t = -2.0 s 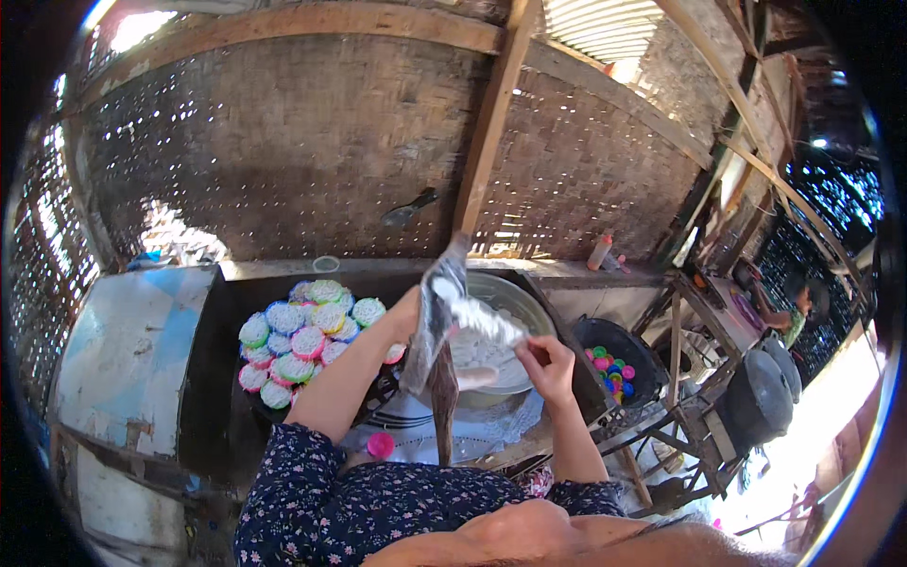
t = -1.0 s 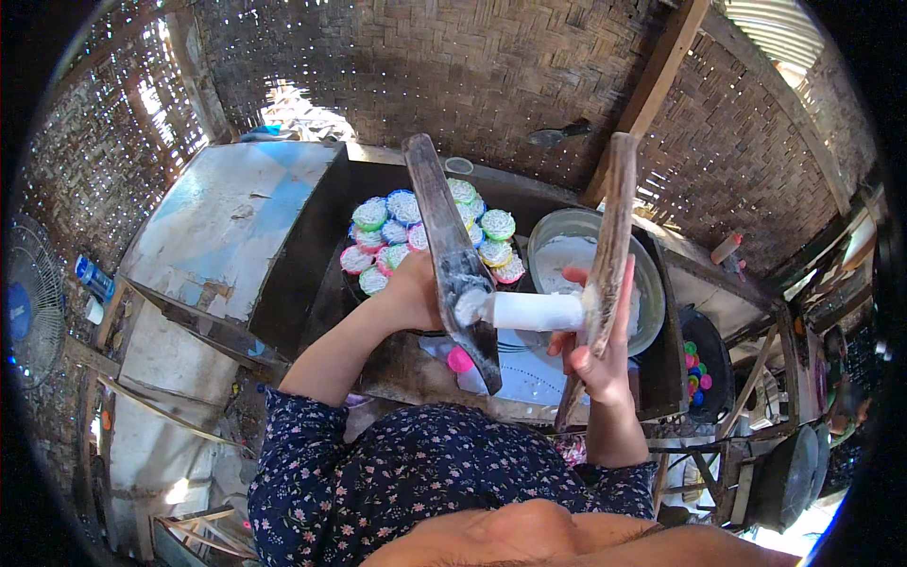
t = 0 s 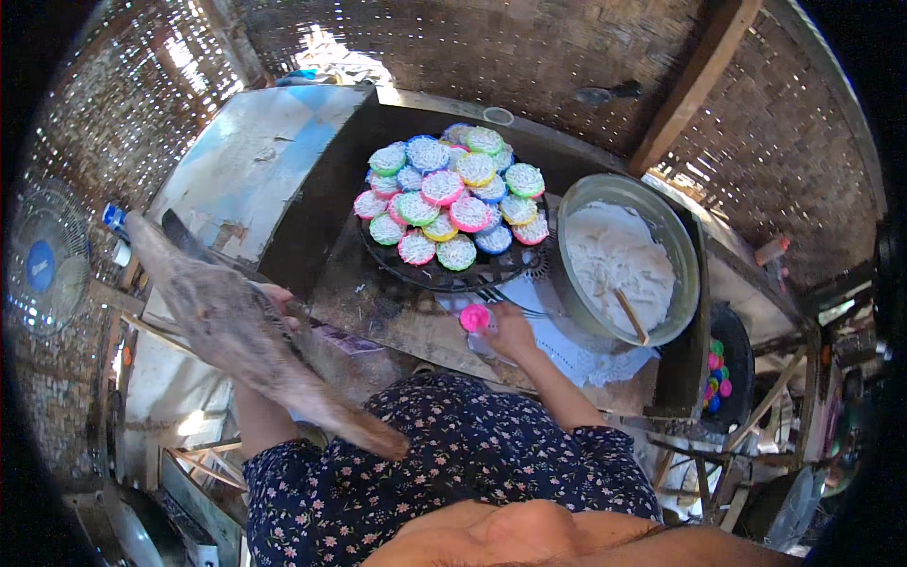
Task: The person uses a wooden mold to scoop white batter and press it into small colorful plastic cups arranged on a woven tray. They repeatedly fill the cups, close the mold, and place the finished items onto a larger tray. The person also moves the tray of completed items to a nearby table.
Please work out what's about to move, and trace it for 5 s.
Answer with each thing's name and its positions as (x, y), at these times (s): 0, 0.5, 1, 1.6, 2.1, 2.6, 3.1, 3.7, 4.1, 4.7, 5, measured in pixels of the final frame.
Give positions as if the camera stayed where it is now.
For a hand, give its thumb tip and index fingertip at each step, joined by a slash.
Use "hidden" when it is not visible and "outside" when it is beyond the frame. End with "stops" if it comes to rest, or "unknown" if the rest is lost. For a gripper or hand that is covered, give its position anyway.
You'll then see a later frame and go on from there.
dark wooden press handle with metal cylinder: (227, 269) (241, 250) (259, 57) (333, 164) (317, 95) (476, 127) (460, 127) (466, 125) (458, 124) (462, 113) (558, 123)
wooden press handle with white plunger: (241, 326) (224, 277) (267, 141) (366, 114) (403, 75) (512, 96) (486, 98) (489, 105) (482, 104) (492, 95) (596, 117)
small pink plastic cup: (475, 318) (479, 328) (481, 162) (429, 142) (429, 142) (429, 142) (429, 142) (429, 142) (429, 142) (429, 142) (435, 146)
left hand: (247, 298)/(270, 281) (242, 254)/(264, 238) (271, 136)/(299, 127) (345, 149)/(358, 103) (302, 31)/outside (402, 11)/outside (385, 27)/(422, 16) (401, 34)/(429, 35) (387, 31)/(413, 34) (384, 14)/(445, 18) (453, 190)/(470, 112)
right hand: (484, 329)/(489, 306) (477, 339)/(476, 321) (470, 181)/(471, 132) (406, 160)/(443, 105) (490, 177)/(439, 223) (588, 129)/(551, 197) (560, 135)/(535, 186) (550, 133)/(550, 194) (531, 132)/(537, 184) (498, 184)/(508, 193) (554, 216)/(559, 210)

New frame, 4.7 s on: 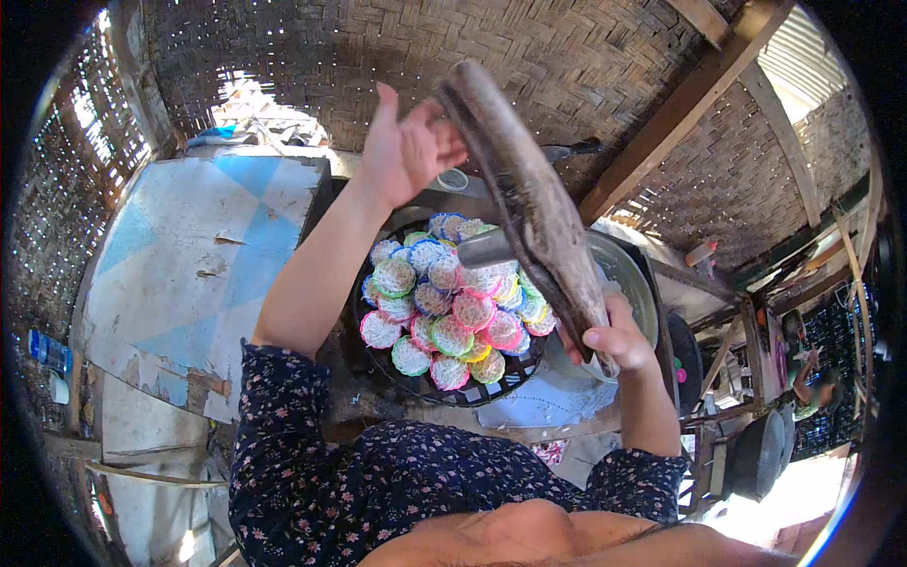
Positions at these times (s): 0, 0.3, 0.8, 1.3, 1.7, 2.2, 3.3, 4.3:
dark wooden press handle with metal cylinder: (510, 238) (603, 246) (670, 297) (680, 317) (668, 310) (656, 312) (641, 312) (635, 312)
wooden press handle with white plunger: (546, 220) (639, 243) (700, 301) (706, 318) (694, 311) (682, 310) (665, 314) (656, 314)
small pink plastic cup: (482, 276) (483, 278) (484, 274) (449, 218) (455, 230) (451, 234) (449, 241) (452, 241)
left hand: (390, 82)/(462, 95) (479, 306)/(485, 215) (472, 308)/(486, 226) (442, 248)/(448, 170) (447, 262)/(464, 188) (447, 224)/(448, 188) (435, 226)/(441, 196) (456, 233)/(446, 200)
right hand: (590, 337)/(565, 322) (629, 353)/(596, 321) (666, 389)/(638, 359) (667, 398)/(649, 370) (658, 394)/(638, 370) (648, 394)/(629, 374) (637, 393)/(619, 373) (633, 394)/(616, 380)

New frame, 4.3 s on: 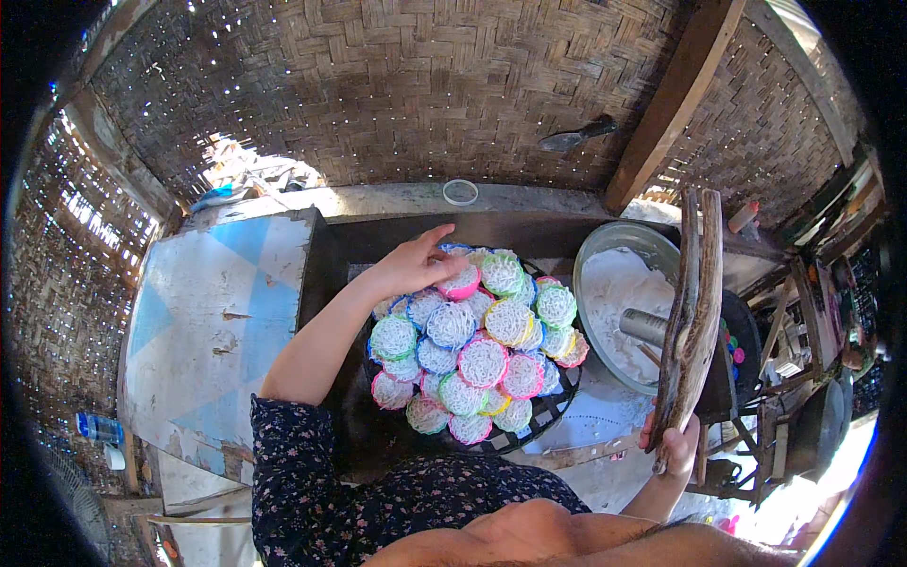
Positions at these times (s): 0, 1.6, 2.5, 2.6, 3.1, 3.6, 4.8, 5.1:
dark wooden press handle with metal cylinder: (676, 330) (669, 335) (674, 338) (674, 339) (671, 342) hidden outside (262, 558)
wooden press handle with white plunger: (700, 330) (696, 333) (699, 337) (700, 338) (698, 338) (477, 379) outside outside
left hand: (461, 268)/(448, 228) (470, 287)/(459, 217) (472, 298)/(465, 215) (473, 296)/(466, 213) (468, 252)/(440, 174) (513, 412)/(508, 348) (212, 525)/(212, 495) (230, 478)/(229, 451)
right hand: (671, 434)/(658, 409) (668, 437)/(656, 415) (670, 444)/(656, 422) (669, 445)/(655, 423) (668, 456)/(655, 416) (563, 529)/(533, 441) (514, 406)/(517, 390) (549, 406)/(548, 392)

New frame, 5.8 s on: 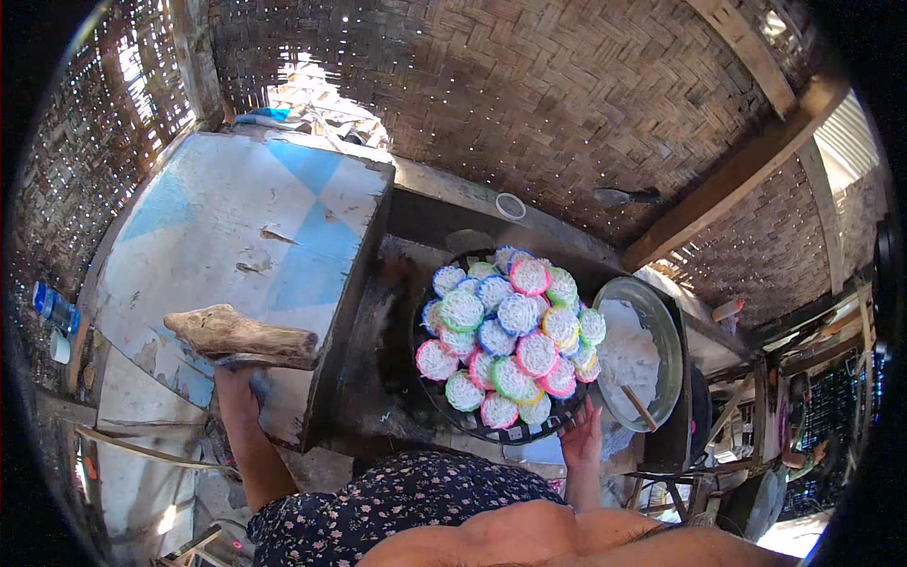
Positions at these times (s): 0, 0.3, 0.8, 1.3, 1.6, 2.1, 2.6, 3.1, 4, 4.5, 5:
dark wooden press handle with metal cylinder: (241, 360) (241, 358) (254, 340) (353, 438) (405, 424) (431, 422) (416, 421) stops
wooden press handle with white plunger: (238, 333) (246, 337) (253, 306) (360, 403) (402, 399) (441, 422) (424, 387) stops
small pink plastic cup: (529, 275) (529, 275) (529, 275) (529, 275) (529, 275) (529, 275) (529, 275) (529, 275) (525, 276) (516, 270) (354, 220)
round black woven tray of filled cups: (507, 344) (507, 344) (507, 344) (507, 344) (507, 344) (507, 344) (507, 344) (506, 347) (506, 348) (505, 351) (399, 333)
left hand: (252, 361)/(240, 336) (256, 365)/(244, 346) (261, 364)/(261, 355) (338, 452)/(324, 423) (378, 434)/(366, 417) (398, 416)/(389, 402) (374, 284)/(380, 288) (403, 271)/(417, 276) (404, 284)/(418, 279) (389, 295)/(406, 282) (249, 313)/(263, 295)
right hand: (602, 408)/(586, 394) (603, 416)/(584, 403) (598, 414)/(577, 402) (593, 409)/(575, 399) (584, 409)/(567, 393) (573, 405)/(570, 383) (558, 409)/(568, 380) (555, 411)/(568, 384) (565, 413)/(580, 380) (576, 406)/(588, 367) (525, 352)/(527, 298)

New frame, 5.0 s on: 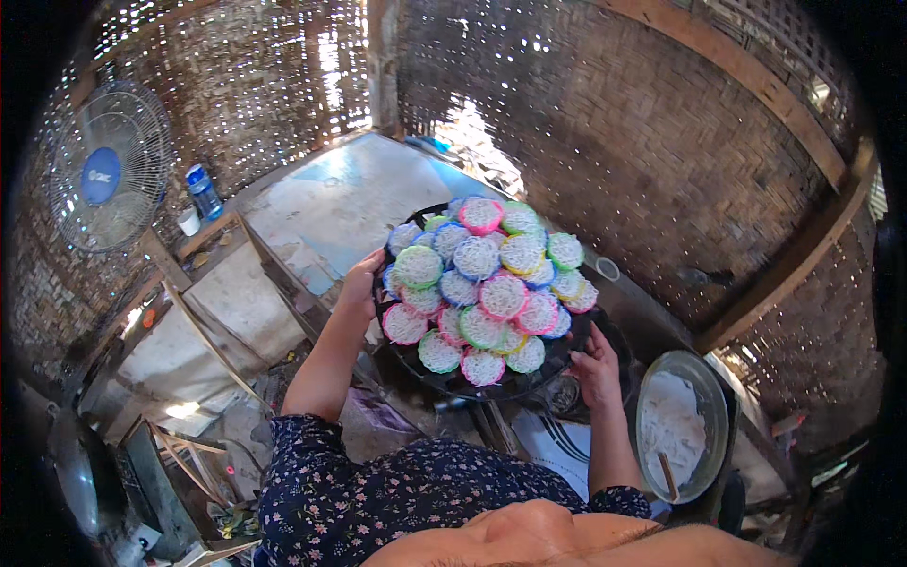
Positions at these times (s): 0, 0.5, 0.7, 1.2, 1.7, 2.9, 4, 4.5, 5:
small pink plastic cup: (480, 214) (351, 209) (344, 211) (343, 214) (346, 215) (319, 209) (450, 296) (443, 295) (441, 293)
round black woven tray of filled cups: (485, 298) (371, 273) (366, 271) (363, 273) (368, 273) stops
left hand: (384, 250)/(399, 244) (283, 264)/(296, 260) (282, 267)/(295, 262) (282, 274)/(293, 270) (274, 275)/(285, 278) (320, 222)/(303, 181) (452, 294)/(490, 242) (354, 251)/(351, 165) (327, 272)/(317, 194)
right hand: (575, 355)/(590, 320) (463, 296)/(463, 262) (457, 288)/(455, 257) (458, 292)/(465, 266) (461, 293)/(471, 266) (469, 295)/(479, 271) (468, 296)/(465, 288) (458, 292)/(454, 286) (457, 290)/(452, 284)

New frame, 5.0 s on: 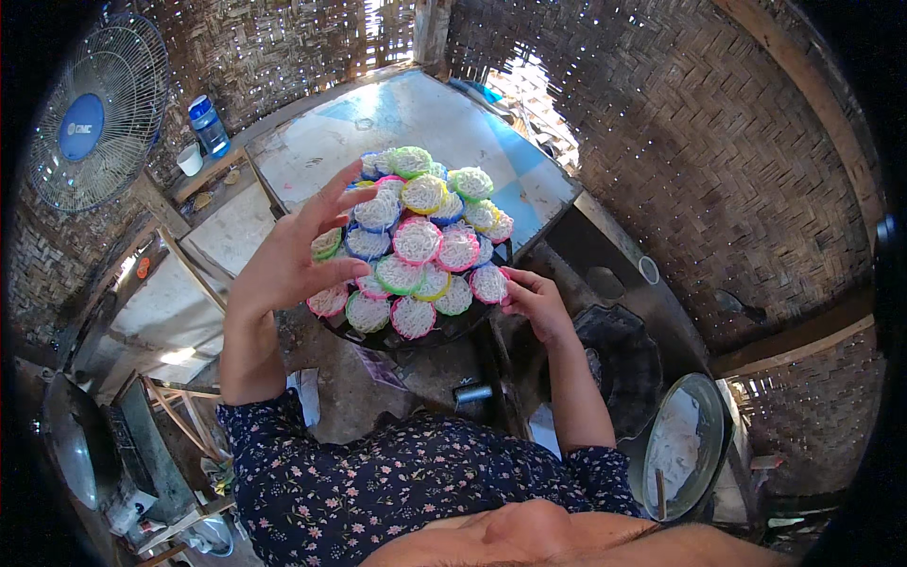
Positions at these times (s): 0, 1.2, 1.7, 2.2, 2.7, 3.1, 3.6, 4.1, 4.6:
small pink plastic cup: (489, 283) (498, 253) (498, 253) (498, 253) (498, 253) (498, 253) (498, 253) (498, 253) hidden
small pink plastic cup: hidden hidden (707, 408) (707, 408) (707, 408) (624, 339) (638, 445) (654, 496) (494, 549)
left hand: (368, 274)/(361, 161) (400, 427)/(426, 332) (485, 415)/(512, 374) (517, 415)/(552, 397) (552, 383)/(562, 371) (558, 319)/(561, 307) (519, 407)/(524, 396) (528, 487)/(532, 480) (461, 537)/(463, 528)
right hand: (507, 282)/(500, 272) (678, 415)/(684, 398) (673, 544)/(674, 542) outside (636, 562)/(636, 563) outside (629, 549)/(623, 554) (584, 566)/outside (541, 506)/(542, 508)

